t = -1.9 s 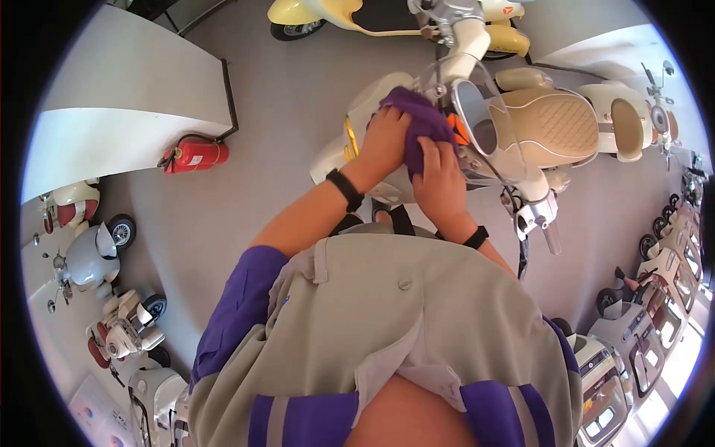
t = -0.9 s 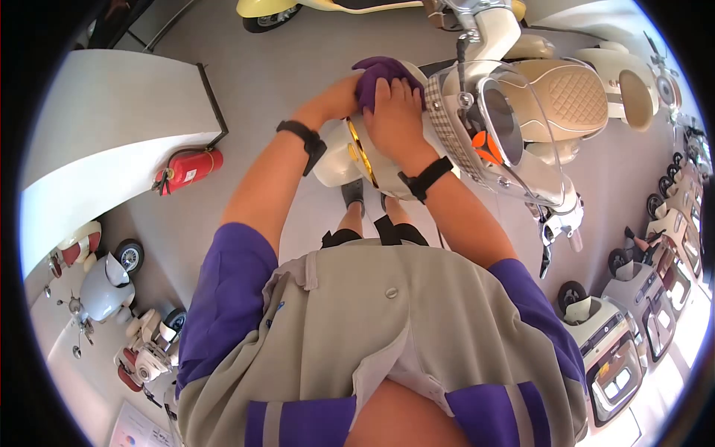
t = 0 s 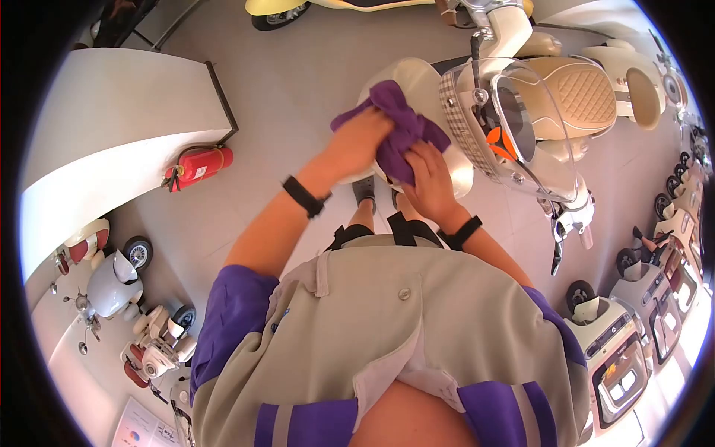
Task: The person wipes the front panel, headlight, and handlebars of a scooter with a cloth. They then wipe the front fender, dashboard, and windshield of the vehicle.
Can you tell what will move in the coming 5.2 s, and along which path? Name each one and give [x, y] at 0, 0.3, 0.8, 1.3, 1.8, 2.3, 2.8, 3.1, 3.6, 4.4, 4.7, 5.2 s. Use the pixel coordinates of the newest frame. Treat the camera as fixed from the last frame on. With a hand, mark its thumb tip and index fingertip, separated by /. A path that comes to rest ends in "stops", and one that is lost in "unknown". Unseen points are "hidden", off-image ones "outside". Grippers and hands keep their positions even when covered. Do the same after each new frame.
purple cleaning cloth: [397, 129] [401, 114] [421, 157] [427, 167] [413, 189] [402, 185] [409, 186] [382, 177] [396, 190] [381, 178] [380, 182] [364, 159]
left hand: [382, 140]/[394, 125] [387, 123]/[390, 104] [415, 181]/[423, 161] [417, 185]/[420, 167] [411, 207]/[416, 197] [405, 191]/[404, 180] [407, 194]/[404, 183] [392, 179]/[386, 165] [405, 195]/[403, 185] [393, 183]/[389, 172] [392, 191]/[386, 178] [379, 162]/[378, 150]
right hand: [407, 183]/[406, 154] [398, 156]/[405, 127] [432, 196]/[437, 181] [437, 203]/[441, 192] [422, 214]/[422, 202] [406, 202]/[403, 198] [412, 205]/[414, 204] [392, 196]/[387, 192] [407, 201]/[406, 201] [390, 193]/[386, 187] [387, 195]/[385, 193] [375, 180]/[365, 175]

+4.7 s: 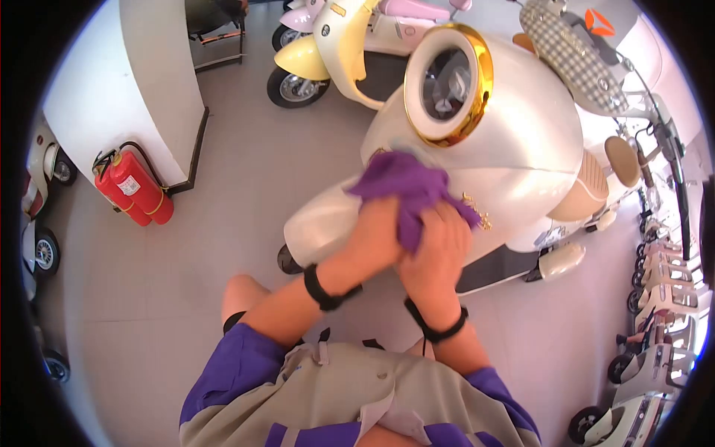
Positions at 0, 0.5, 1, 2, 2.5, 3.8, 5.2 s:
purple cleaning cloth: [410, 192] [386, 148] [403, 141] [478, 134] [444, 119] [413, 259] [449, 277]
left hand: [426, 224]/[425, 182] [403, 174]/[407, 149] [412, 156]/[422, 122] [476, 157]/[488, 102] [436, 124]/[451, 83] [420, 275]/[433, 257] [436, 296]/[445, 290]
right hand: [414, 235]/[422, 208] [395, 197]/[388, 162] [401, 207]/[405, 165] [491, 207]/[510, 173] [441, 184]/[443, 137] [421, 288]/[434, 282] [442, 274]/[448, 259]

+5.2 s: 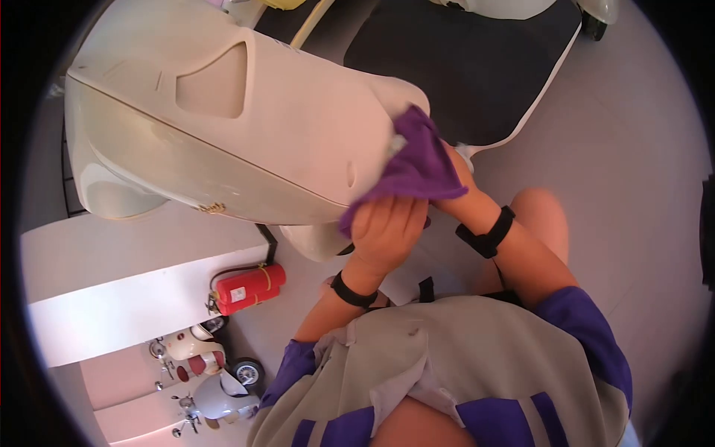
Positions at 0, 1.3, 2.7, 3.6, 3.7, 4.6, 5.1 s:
purple cleaning cloth: [413, 168] [444, 183] [219, 230] [278, 238] [279, 230] [279, 221] [300, 237]
left hand: [409, 213]/[412, 197] [448, 225]/[455, 204] [223, 224]/[196, 217] [270, 244]/[261, 229] [269, 242]/[259, 226] [285, 231]/[275, 209] [300, 259]/[281, 240]
right hand: [403, 171]/[399, 143] [454, 173]/[451, 155] [249, 240]/[209, 242] [302, 254]/[280, 253] [306, 241]/[281, 236] [327, 241]/[294, 228] [337, 254]/[318, 260]

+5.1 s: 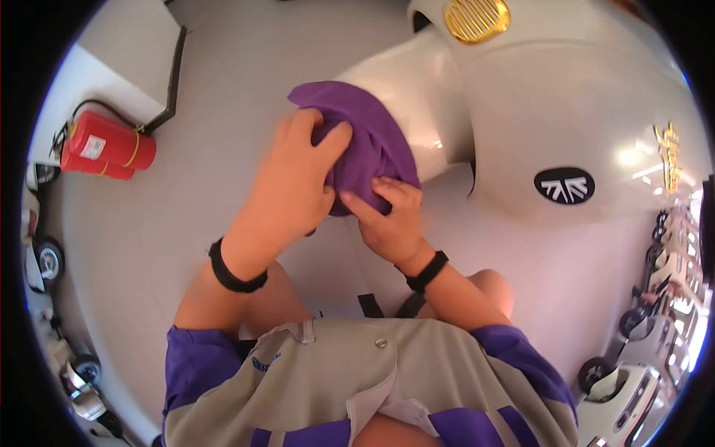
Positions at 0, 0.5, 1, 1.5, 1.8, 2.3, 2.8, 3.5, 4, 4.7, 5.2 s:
purple cleaning cloth: [360, 143] [407, 132] [426, 172] [340, 155] [386, 116] [383, 132] [344, 129] [369, 139] [368, 139] [378, 152] [409, 149]
left hand: [330, 172]/[351, 122] [354, 150]/[387, 108] [420, 200]/[443, 185] [294, 169]/[298, 139] [364, 101]/[378, 66] [364, 139]/[394, 81] [326, 98]/[349, 79] [358, 104]/[381, 71] [350, 125]/[382, 90] [341, 150]/[361, 117] [380, 203]/[397, 164]
right hand: [368, 205]/[345, 194] [380, 196]/[395, 177] [420, 177]/[448, 166] [347, 213]/[325, 180] [405, 150]/[414, 93] [407, 186]/[403, 133] [360, 120]/[345, 73] [398, 151]/[379, 106] [396, 187]/[375, 146] [419, 206]/[397, 176] [421, 226]/[409, 207]

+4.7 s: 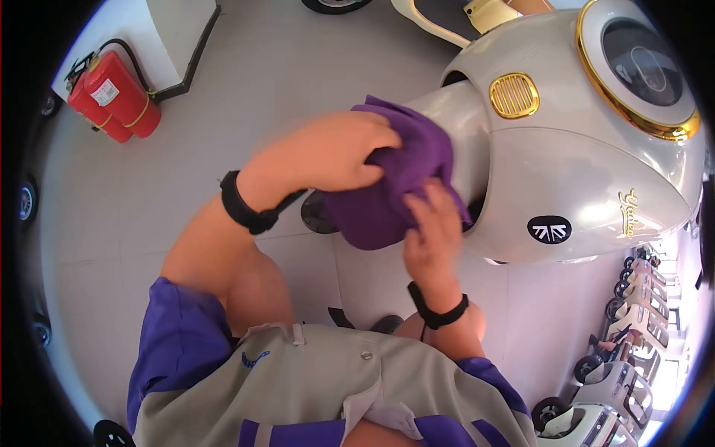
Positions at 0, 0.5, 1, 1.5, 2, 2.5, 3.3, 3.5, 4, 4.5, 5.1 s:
purple cleaning cloth: [397, 173] [419, 177] [428, 185] [455, 201] [432, 205] [468, 175] [460, 181] [441, 154] [421, 181] [368, 176] [391, 173]
left hand: [370, 166]/[391, 143] [390, 215]/[409, 187] [414, 191]/[435, 161] [432, 226]/[455, 195] [419, 219]/[445, 191] [443, 187]/[477, 154] [450, 180]/[471, 177] [431, 136]/[459, 122] [378, 190]/[416, 166] [334, 168]/[357, 149] [357, 156]/[376, 131]
right hand: [418, 224]/[407, 196] [413, 242]/[409, 223] [416, 236]/[424, 214] [447, 245]/[457, 229] [434, 247]/[447, 224] [455, 225]/[470, 194] [448, 237]/[459, 203] [445, 197]/[453, 162] [410, 230]/[414, 202] [363, 221]/[358, 193] [439, 192]/[452, 160]

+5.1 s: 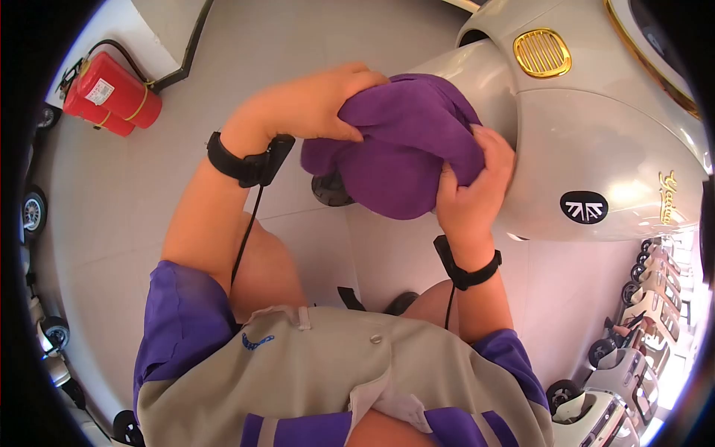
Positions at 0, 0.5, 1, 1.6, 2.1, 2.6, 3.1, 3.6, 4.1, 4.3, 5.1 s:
purple cleaning cloth: [400, 140] [387, 146] [442, 103] [437, 112] [399, 137] [386, 100] [444, 125] [402, 144] [410, 108] [378, 151] [424, 127]
left hand: [360, 122]/[381, 93] [347, 87]/[381, 54] [379, 107]/[406, 93] [379, 112]/[426, 77] [343, 146]/[375, 114] [361, 116]/[386, 86] [428, 175]/[495, 162] [350, 182]/[393, 182] [374, 131]/[405, 86] [339, 149]/[377, 120] [395, 150]/[432, 99]
right hand: [457, 160]/[470, 123] [434, 190]/[462, 147] [457, 195]/[459, 164] [405, 166]/[445, 108] [397, 205]/[399, 148] [375, 145]/[375, 96] [424, 198]/[457, 158] [375, 223]/[376, 196] [417, 150]/[426, 100] [377, 215]/[369, 177] [416, 196]/[420, 180]

